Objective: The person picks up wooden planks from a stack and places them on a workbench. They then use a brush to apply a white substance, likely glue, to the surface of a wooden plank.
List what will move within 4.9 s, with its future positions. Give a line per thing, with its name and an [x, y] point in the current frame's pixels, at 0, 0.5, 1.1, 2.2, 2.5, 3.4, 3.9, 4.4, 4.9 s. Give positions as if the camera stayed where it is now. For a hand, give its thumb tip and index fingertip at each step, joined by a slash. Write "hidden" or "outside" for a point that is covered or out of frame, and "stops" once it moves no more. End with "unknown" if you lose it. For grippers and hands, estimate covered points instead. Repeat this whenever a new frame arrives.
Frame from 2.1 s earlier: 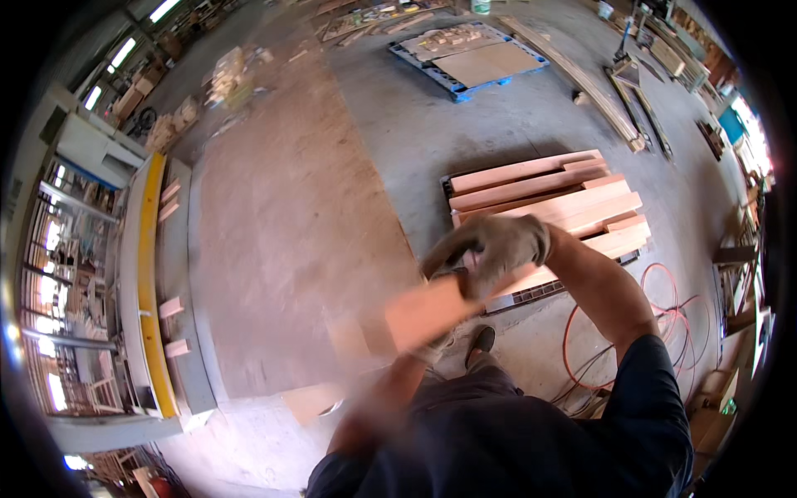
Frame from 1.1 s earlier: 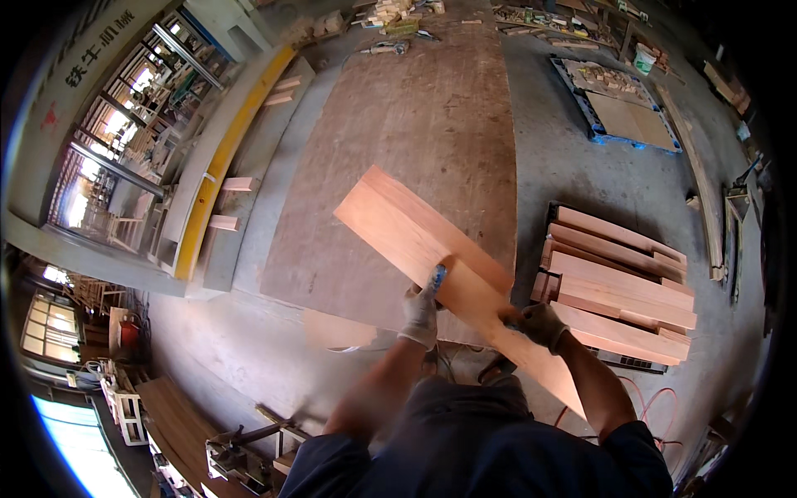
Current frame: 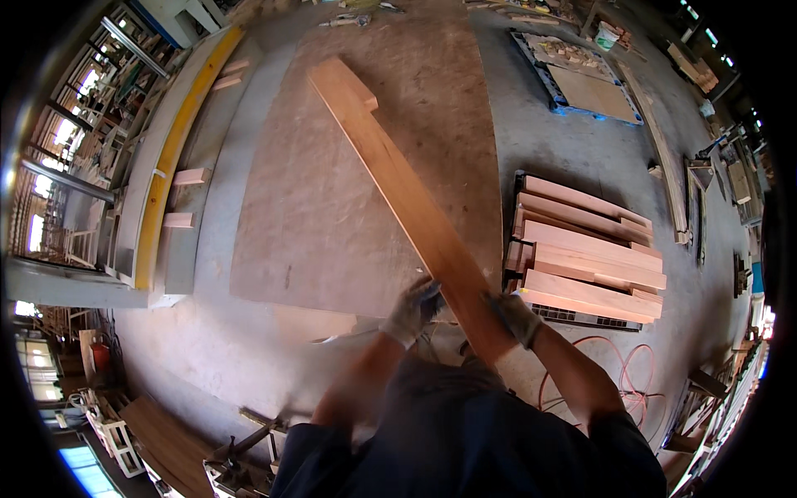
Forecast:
orange-brown wooden plank with side block: [411, 205] [349, 197] [275, 160] [274, 123] stops
pale wooden plank with side block: [592, 296] [592, 296] [592, 296] [592, 296] [592, 296] [586, 291] [587, 292] [589, 290] [609, 292]
left hand: [431, 282]/[442, 273] [370, 342]/[385, 329] [261, 286]/[258, 281] [495, 226]/[486, 201] [492, 228]/[489, 200] [489, 227]/[483, 205] [491, 227]/[485, 205] [491, 229]/[483, 204] [494, 233]/[483, 205]
right hand: [482, 295]/[478, 302] [381, 294]/[381, 299] [482, 320]/[479, 328] [526, 339]/[520, 345] [531, 307]/[527, 315] [558, 285]/[558, 306] [556, 285]/[558, 310] [558, 282]/[562, 306] [548, 301]/[543, 309]

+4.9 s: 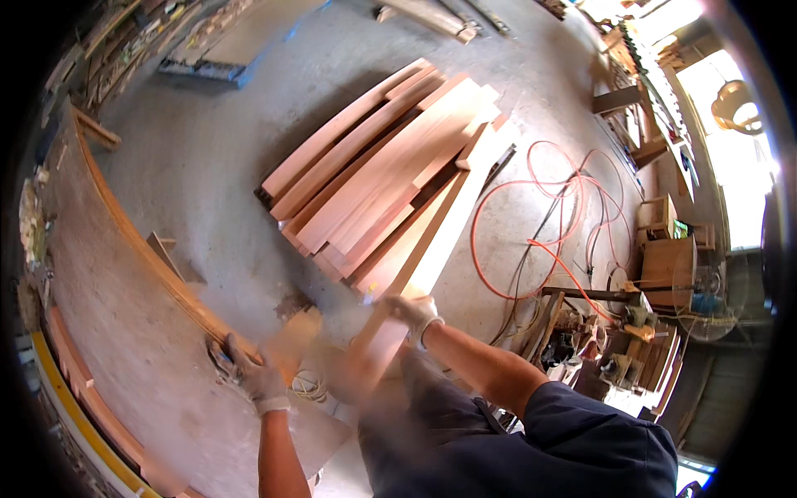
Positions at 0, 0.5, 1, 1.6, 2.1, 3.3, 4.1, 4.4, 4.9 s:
pale wooden plank with side block: [436, 243] [455, 340] [418, 342] [288, 399] [207, 485] [181, 459] [154, 454] [144, 431] [133, 420]
left hand: [266, 342]/[230, 335] [384, 448]/[351, 409] [348, 475]/[334, 449] outside outside outside outside [271, 496]/[264, 486] outside
right hand: [391, 301]/[397, 311] [392, 338]/[396, 356] [424, 262]/[405, 270] [311, 428]/[303, 407] [273, 489]/[268, 476] [223, 449]/[234, 463] [255, 486]/[257, 472] [289, 463]/[295, 458] [385, 398]/[386, 399]

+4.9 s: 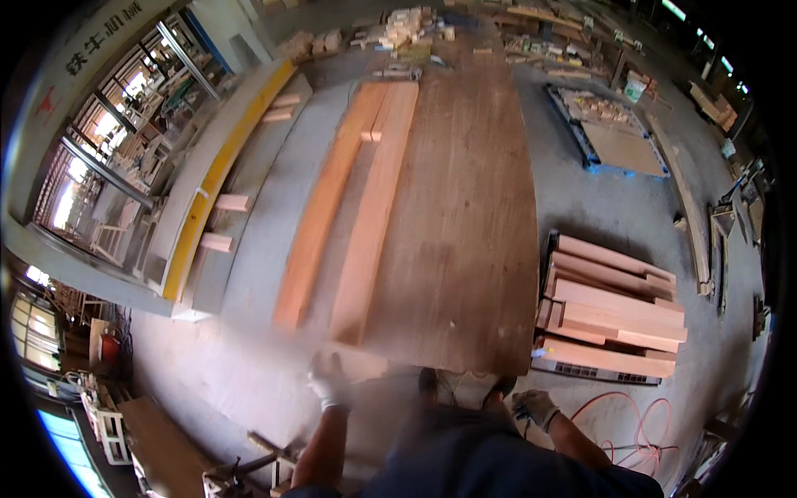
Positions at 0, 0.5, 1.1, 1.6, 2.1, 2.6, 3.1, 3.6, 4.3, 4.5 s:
laminated wooden plank with side block: [623, 322] [623, 322] [623, 322] [623, 322] [626, 311] [624, 317] [632, 312] [649, 337] [661, 340] [618, 342]
left hand: [333, 357]/[318, 353] [508, 340]/[509, 325] [527, 285]/[520, 257] [526, 288]/[517, 258] [527, 287]/[512, 258] [529, 287]/[513, 258] [525, 289]/[515, 258] [543, 294]/[528, 267] [502, 353]/[497, 335] [516, 364]/[511, 335]
right hand: [517, 393]/[513, 395] [547, 435]/[544, 441] [555, 379]/[551, 385] [562, 330]/[557, 340] [551, 330]/[557, 342] [566, 333]/[557, 340] [575, 326]/[570, 336] [576, 373]/[565, 372] [520, 407]/[518, 399] [585, 362]/[608, 329]

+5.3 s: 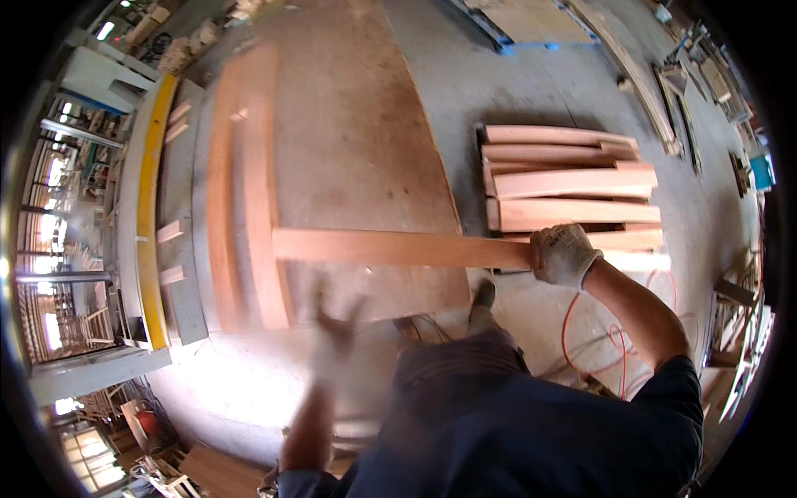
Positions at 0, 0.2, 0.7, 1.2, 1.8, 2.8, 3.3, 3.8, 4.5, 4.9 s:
laminated wooden plank with side block: [417, 249] [360, 200] [430, 227] [427, 229] [422, 227] [316, 157] [305, 156] stops
wooden plank with reddish side block: [616, 261] [616, 261] [616, 261] [616, 261] [616, 261] [616, 261] [616, 261] [616, 261] [607, 180] [588, 171]
left hand: [366, 305]/[332, 278] [460, 295]/[470, 278] [413, 238]/[454, 225] [424, 250]/[452, 243] [422, 177]/[384, 154] [334, 276]/[332, 266] [366, 293]/[340, 273] [440, 210]/[416, 182] [440, 208]/[412, 184] [436, 214]/[409, 185]
right hand: [537, 266]/[540, 245] [466, 256]/[479, 222] [530, 349]/[538, 333] [542, 398]/[543, 392] [534, 401]/[538, 396] [325, 242]/[343, 249] [462, 325]/[467, 332] [530, 310]/[529, 318] [534, 247]/[545, 270] [529, 243]/[549, 271]

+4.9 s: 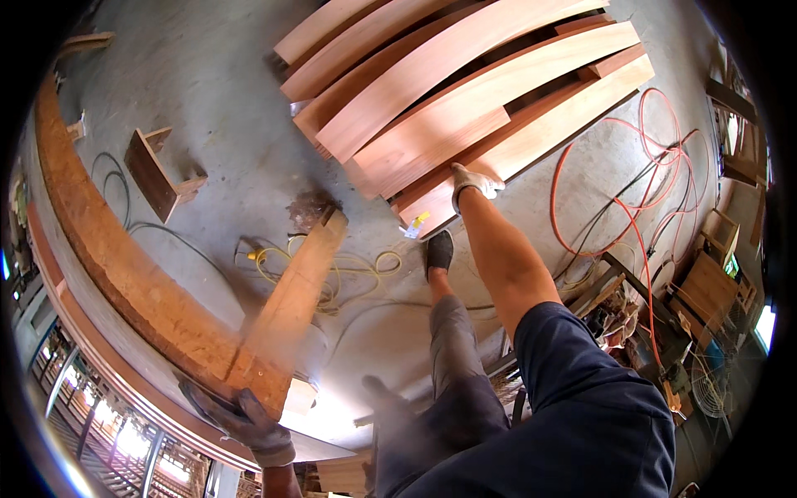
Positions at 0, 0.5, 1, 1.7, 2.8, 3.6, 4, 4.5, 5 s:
wooden plank with reddish side block: [526, 139] [578, 212] outside [543, 479] outside outside [200, 476] [208, 472] outside
left hand: [243, 391]/[190, 381] [251, 370]/[192, 366] [388, 446]/[353, 420] [381, 490]/[371, 491] [334, 454]/[324, 445] [336, 457]/[321, 449] [338, 455]/[322, 448] [346, 459]/[330, 454] [361, 464]/[345, 460]
right hand: [451, 166]/[502, 190] [475, 221]/[525, 235] [423, 390]/[461, 369] [569, 257]/[524, 233] outside/[226, 481] [258, 429]/[250, 422] [252, 400]/[273, 380] [242, 421]/[246, 387] [194, 422]/[156, 395]

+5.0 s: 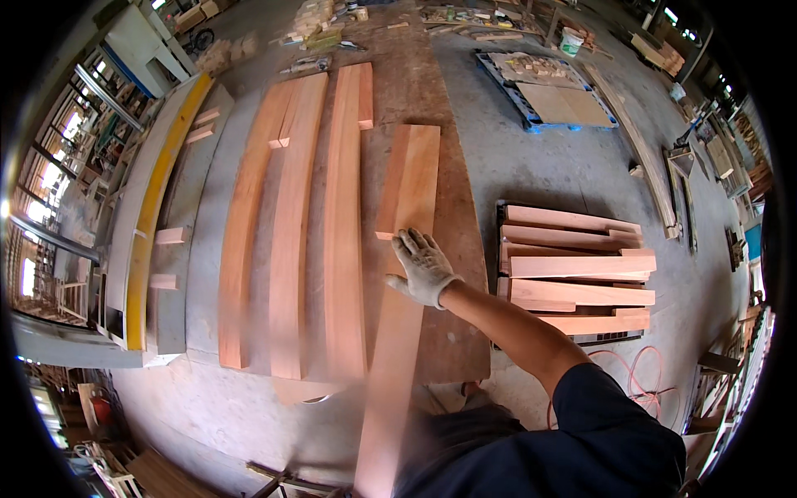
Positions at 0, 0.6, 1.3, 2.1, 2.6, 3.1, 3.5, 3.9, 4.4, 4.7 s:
wooden plank with reddish side block: [402, 299] [401, 289] [412, 312] [426, 321] [422, 317] [425, 312] [424, 312] [421, 316] [419, 318] [411, 307]
left hand: [376, 450]/[360, 440] [379, 463]/[361, 456] outside/[351, 497] [394, 484]/[355, 463] [393, 485]/[350, 465] [391, 481]/[353, 463] [389, 481]/[351, 461] [390, 478]/[347, 461] [390, 475]/[349, 457] [393, 468]/[351, 445]
right hand: [391, 277]/[400, 238] [380, 251]/[392, 212] [419, 228]/[431, 240] [460, 291]/[465, 263] [448, 296]/[454, 254] [455, 254]/[464, 217] [453, 225]/[465, 190] [451, 290]/[462, 249] [448, 343]/[455, 303] [452, 358]/[461, 322]

